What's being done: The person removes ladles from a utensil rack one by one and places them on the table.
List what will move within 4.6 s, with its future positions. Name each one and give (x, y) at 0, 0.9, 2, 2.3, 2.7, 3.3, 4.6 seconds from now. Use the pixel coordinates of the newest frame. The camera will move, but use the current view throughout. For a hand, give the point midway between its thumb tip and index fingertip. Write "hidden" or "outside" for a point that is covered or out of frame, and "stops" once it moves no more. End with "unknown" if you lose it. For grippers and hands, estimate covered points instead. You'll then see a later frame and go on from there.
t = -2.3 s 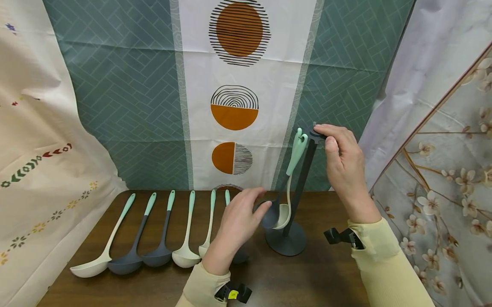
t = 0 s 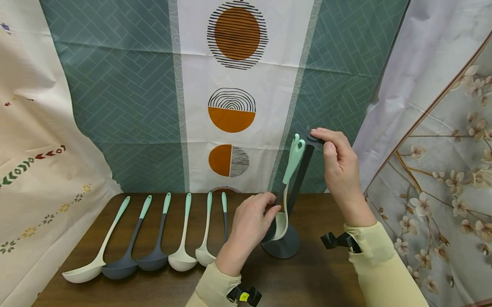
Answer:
dark gray ladle with mint handle: (280, 188) (276, 187) (271, 185) (270, 186) (266, 186) (260, 189) (253, 200)
dark gray utensil rack: (295, 193) (296, 193) (299, 192) (304, 191) (305, 191) stops
left hand: (277, 207) (273, 205) (269, 206) (268, 205) (265, 205) (259, 205) (252, 213)
right hand: (318, 136) (320, 136) (326, 135) (330, 134) (339, 134) (329, 135) (332, 135)

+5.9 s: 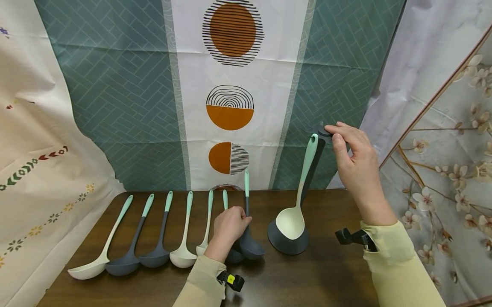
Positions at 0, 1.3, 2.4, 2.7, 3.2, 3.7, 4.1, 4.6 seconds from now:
dark gray ladle with mint handle: (248, 211) (244, 221) (242, 223) (241, 224) (239, 223) (256, 232) stops
left hand: (246, 222) (241, 229) (243, 232) (243, 232) (242, 229) (247, 215) (260, 205) (282, 197)

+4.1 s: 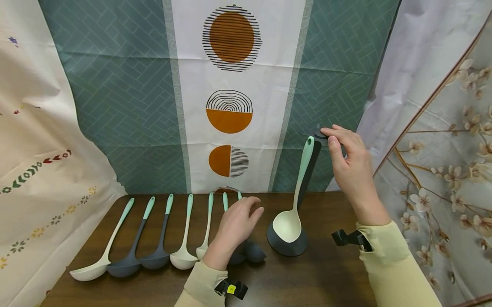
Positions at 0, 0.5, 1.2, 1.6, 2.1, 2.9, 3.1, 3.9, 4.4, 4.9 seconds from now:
cream ladle with mint handle: (297, 189) (297, 189) (297, 189) (300, 190) (300, 192) (299, 197) (299, 198) (298, 199) (295, 199) (292, 199)
left hand: (259, 206) (280, 199) (294, 199) (297, 201) (298, 206) (298, 211) (298, 212) (297, 212) (295, 213) (292, 212)

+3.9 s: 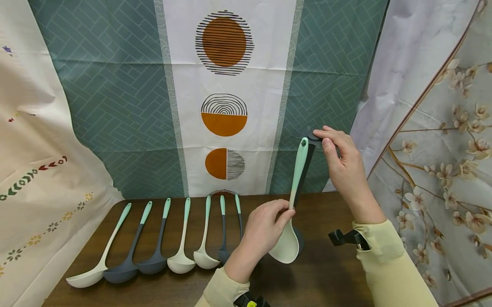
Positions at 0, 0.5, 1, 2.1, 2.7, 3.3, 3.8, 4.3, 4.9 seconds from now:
cream ladle with mint handle: (292, 200) (289, 200) (287, 200) (268, 200) (262, 201) (259, 203) (259, 209) (258, 214) (259, 222)
left hand: (292, 213) (290, 214) (288, 213) (269, 211) (263, 210) (260, 212) (260, 217) (259, 223) (258, 228)

